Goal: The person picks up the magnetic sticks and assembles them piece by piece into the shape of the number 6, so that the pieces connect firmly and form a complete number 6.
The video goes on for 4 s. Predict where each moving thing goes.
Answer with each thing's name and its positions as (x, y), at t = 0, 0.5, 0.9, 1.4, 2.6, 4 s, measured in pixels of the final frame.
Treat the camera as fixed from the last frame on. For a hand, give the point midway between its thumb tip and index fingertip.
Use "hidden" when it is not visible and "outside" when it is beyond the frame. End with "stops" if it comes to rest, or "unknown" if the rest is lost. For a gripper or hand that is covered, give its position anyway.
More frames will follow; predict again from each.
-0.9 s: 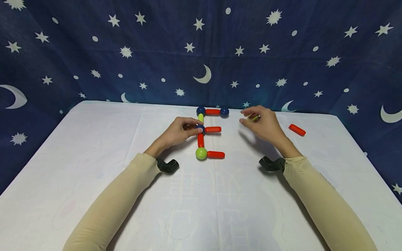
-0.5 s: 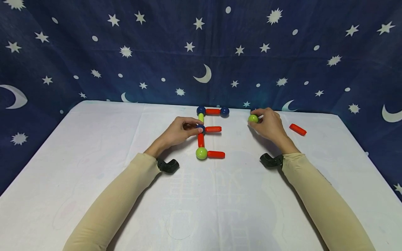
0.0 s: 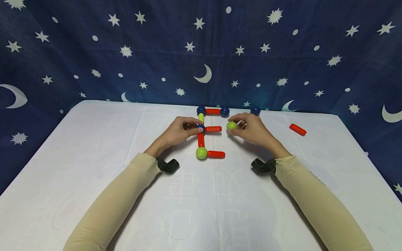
red magnetic stick: (298, 130) (298, 130) (298, 130) (298, 130) (246, 138) (228, 142)
right hand: (231, 127) (225, 129) (233, 120) (264, 109) (245, 134) (254, 110)

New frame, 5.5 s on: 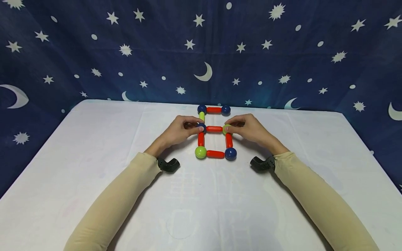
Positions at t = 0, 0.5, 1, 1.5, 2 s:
left hand: (205, 126) (204, 126) (206, 138) (206, 155) (205, 150)
right hand: (227, 127) (229, 156) (228, 156) (229, 156) (228, 150)

